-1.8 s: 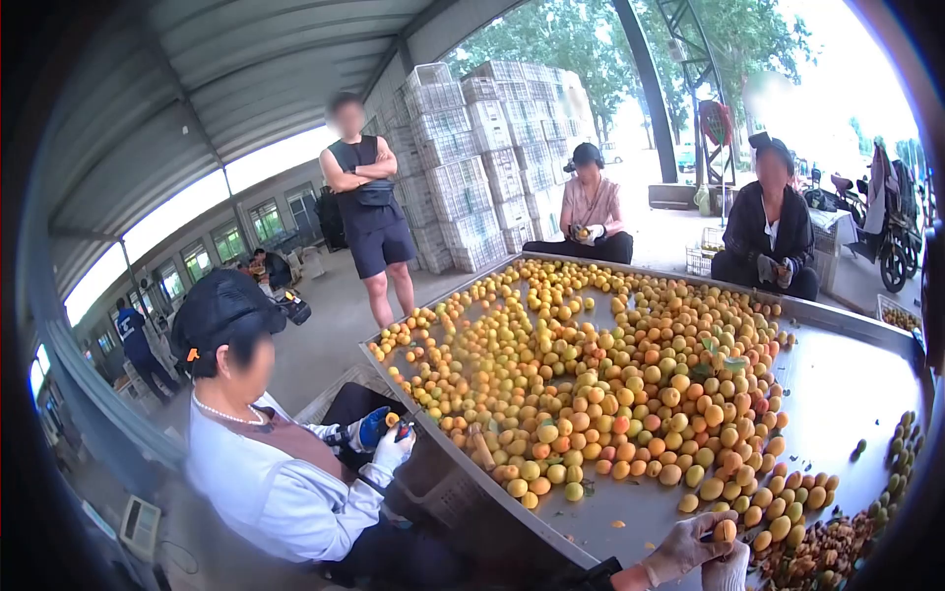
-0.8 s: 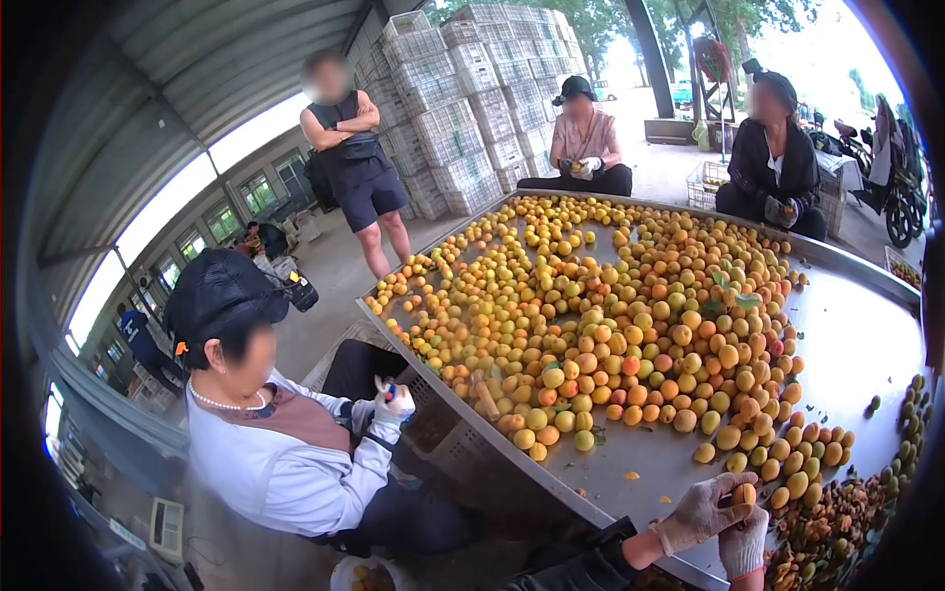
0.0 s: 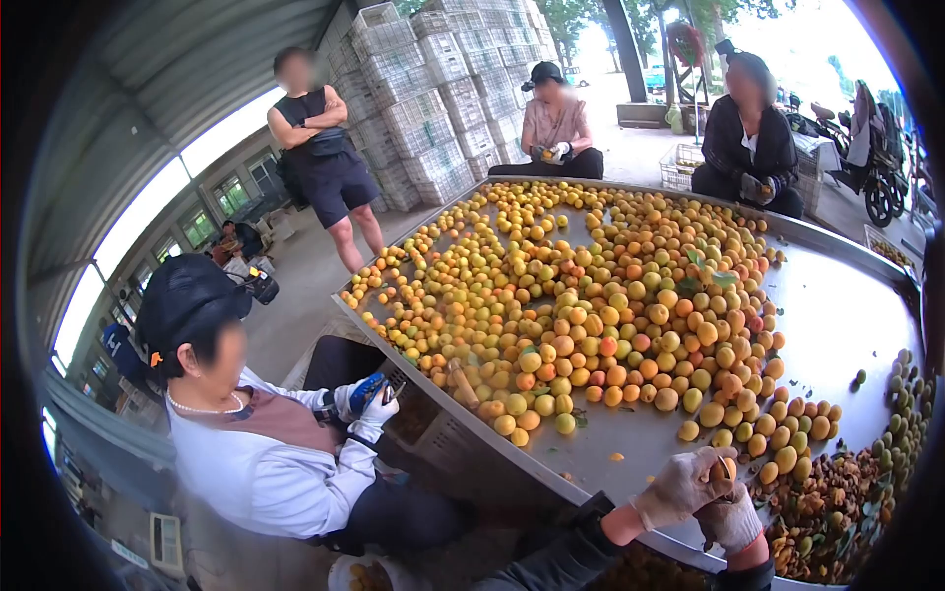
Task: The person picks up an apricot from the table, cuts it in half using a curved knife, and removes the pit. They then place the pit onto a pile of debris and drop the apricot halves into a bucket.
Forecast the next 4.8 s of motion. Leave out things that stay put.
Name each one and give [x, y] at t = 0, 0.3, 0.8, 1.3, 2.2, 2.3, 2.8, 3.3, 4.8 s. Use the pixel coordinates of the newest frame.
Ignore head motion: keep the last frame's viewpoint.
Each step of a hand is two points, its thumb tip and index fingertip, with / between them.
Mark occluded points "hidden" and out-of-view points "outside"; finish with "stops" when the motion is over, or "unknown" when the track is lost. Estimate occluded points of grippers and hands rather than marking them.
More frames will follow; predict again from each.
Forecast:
curved knife with red handle tip: hidden hidden [721, 476] [783, 466] [732, 478] [733, 478] [733, 482] [720, 494] [749, 480]
orange apricot: [723, 471] [725, 464] [732, 474] [727, 464] [731, 453] [736, 455] [740, 465] [722, 476] [723, 464]
left hand: [732, 483]/[732, 450] [734, 475]/[733, 446] [736, 489]/[739, 455] [734, 472]/[730, 440] [723, 455]/[731, 430] [729, 459]/[737, 431] [741, 475]/[745, 428] [730, 498]/[730, 456] [733, 467]/[732, 441]
right hand: [692, 506]/[694, 500] [709, 485]/[709, 477] [699, 516]/[699, 504] [754, 478]/[754, 468] [712, 496]/[709, 482] [713, 502]/[706, 486] [711, 497]/[710, 482] [709, 501]/[707, 486] [735, 485]/[740, 463]

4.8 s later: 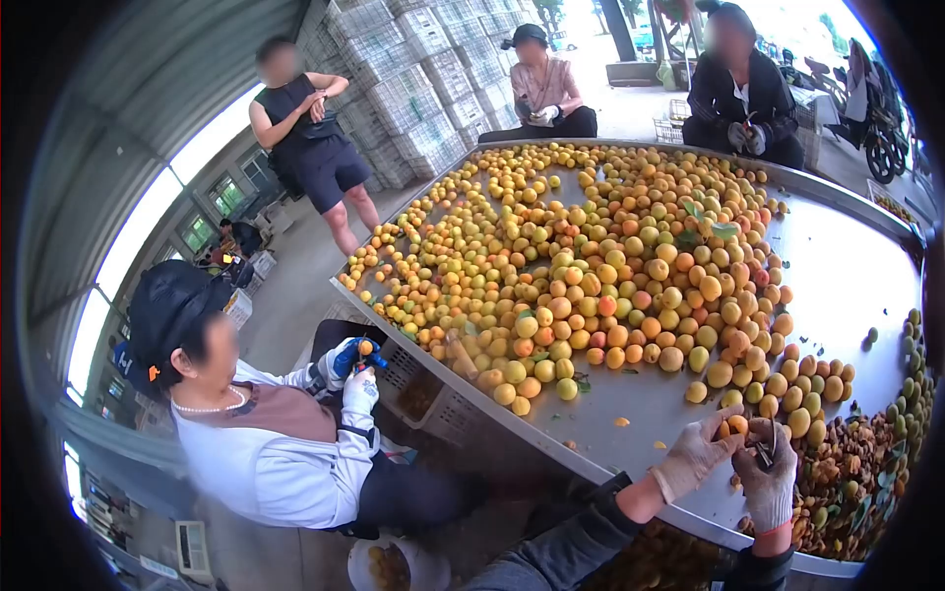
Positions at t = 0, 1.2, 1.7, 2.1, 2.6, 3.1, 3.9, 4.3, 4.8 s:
curved knife with red handle tip: [760, 448] [810, 435] [823, 443] [852, 448] [838, 432] [834, 463] [829, 431] [830, 446] [821, 464]
orange apricot: [732, 428] [728, 434] [723, 443] [741, 460] [728, 470] [737, 463] [732, 471] [724, 476] [772, 487]
left hand: [743, 432]/[741, 403] [726, 427]/[732, 424] [717, 422]/[729, 438] [746, 438]/[748, 448] [737, 462]/[740, 458] [752, 444]/[750, 450] [740, 444]/[743, 455] [748, 453]/[742, 465] [779, 454]/[775, 486]
right hand: [746, 453]/[751, 429] [797, 423]/[793, 416] [817, 421]/[809, 424] [838, 420]/[843, 407] [829, 413]/[830, 398] [818, 440]/[822, 425] [824, 410]/[825, 392] [813, 426]/[817, 409] [852, 433]/[858, 420]

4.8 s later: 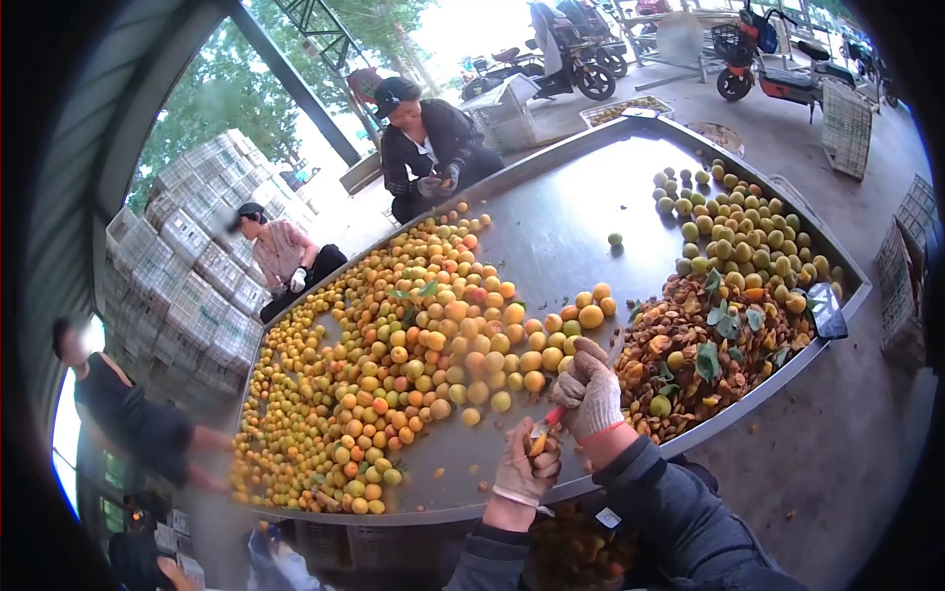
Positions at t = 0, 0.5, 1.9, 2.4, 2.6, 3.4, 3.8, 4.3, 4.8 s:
curved knife with red handle tip: [569, 396] [535, 413] [592, 355] [536, 390] [521, 423] [491, 437] [498, 436] [490, 444] [494, 443]
orange apricot: [539, 442] [512, 410] hidden hidden hidden hidden hidden hidden hidden
large yellow apricot: [478, 392] [478, 392] [472, 388] [476, 409] [469, 422] [460, 430] [467, 429] stops
left hand: [520, 420]/[542, 439] [493, 403]/[501, 392] [485, 404]/[471, 386] [472, 422]/[479, 394] [462, 430]/[470, 404] [462, 438]/[461, 413] [475, 438]/[461, 410] [490, 447]/[464, 415] [489, 448]/[467, 415]
right hand: [580, 352]/[579, 338] [533, 416]/[526, 400] [564, 378]/[555, 371] [522, 419]/[516, 411] [510, 441]/[504, 439] [488, 453]/[480, 453] [492, 451]/[487, 451] [492, 459]/[487, 455] [487, 459]/[479, 451]

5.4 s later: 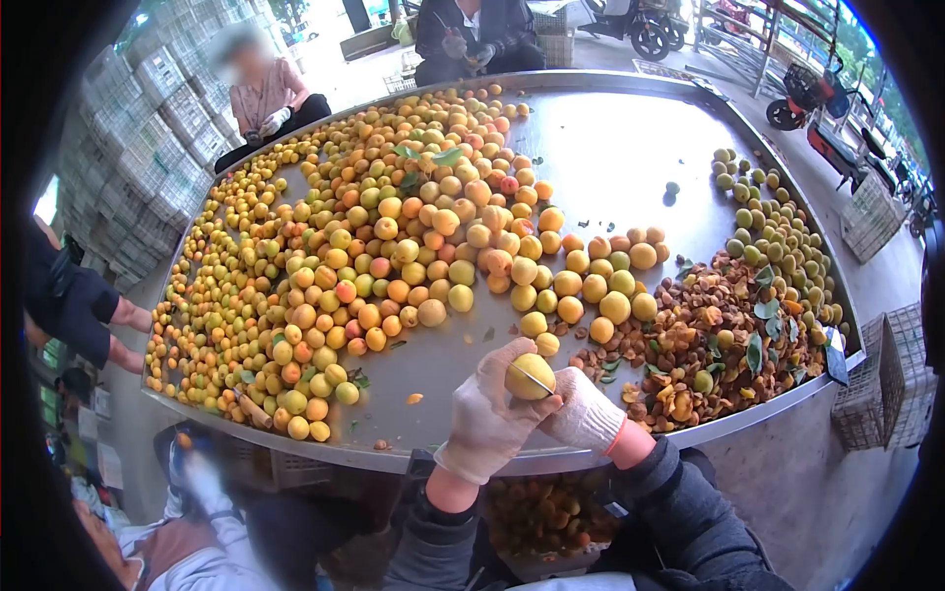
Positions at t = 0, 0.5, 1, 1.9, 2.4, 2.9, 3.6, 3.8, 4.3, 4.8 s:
curved knife with red handle tip: [545, 389] [549, 387] [545, 399] [550, 391] [546, 392] [539, 389] [603, 334] [591, 343] [632, 335] [707, 322]
large yellow apricot: [530, 378] [530, 370] [527, 363] [536, 369] [529, 360] [532, 375] [560, 375] [537, 374] [595, 395] [556, 405]
left hand: [564, 400]/[528, 346] [558, 394]/[520, 344] [536, 376]/[514, 330] [559, 388]/[525, 334] [548, 371]/[515, 324] [564, 397]/[533, 349] [577, 391]/[557, 352] [523, 367]/[511, 336] [512, 382]/[554, 397] [546, 370]/[572, 375]
right hand: [527, 412]/[521, 404] [531, 407]/[526, 401] [526, 401]/[518, 386] [537, 407]/[533, 401] [535, 395]/[530, 389] [540, 425]/[537, 422] [571, 379]/[564, 359] [557, 387]/[551, 364] [597, 384]/[578, 371] [647, 319]/[644, 304]

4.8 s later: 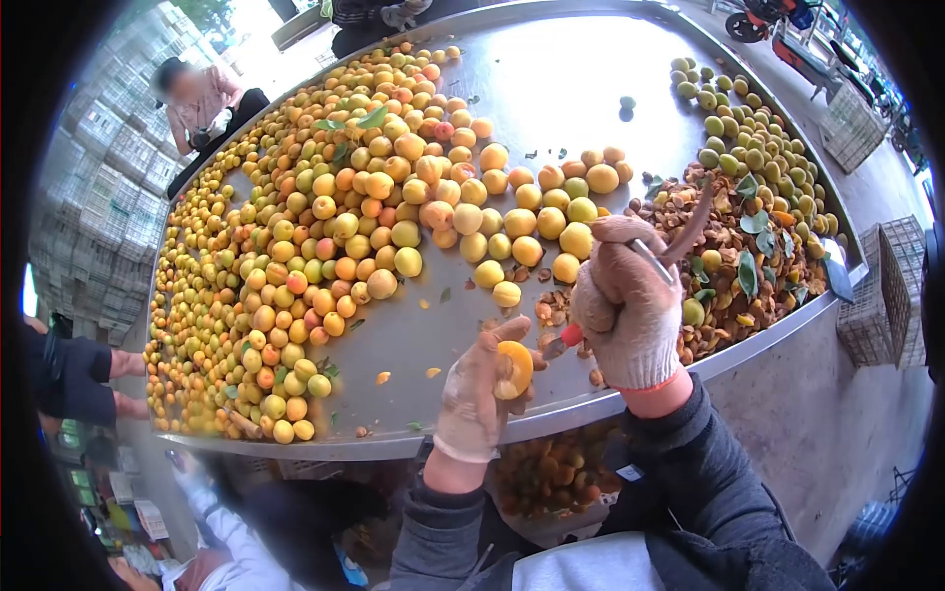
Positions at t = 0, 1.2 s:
curved knife with red handle tip: [676, 248] [649, 312]
large yellow apricot: [511, 369] [532, 378]
left hand: [488, 333]/[528, 330] [512, 333]/[534, 343]
right hand: [596, 254]/[589, 236] [545, 287]/[537, 270]

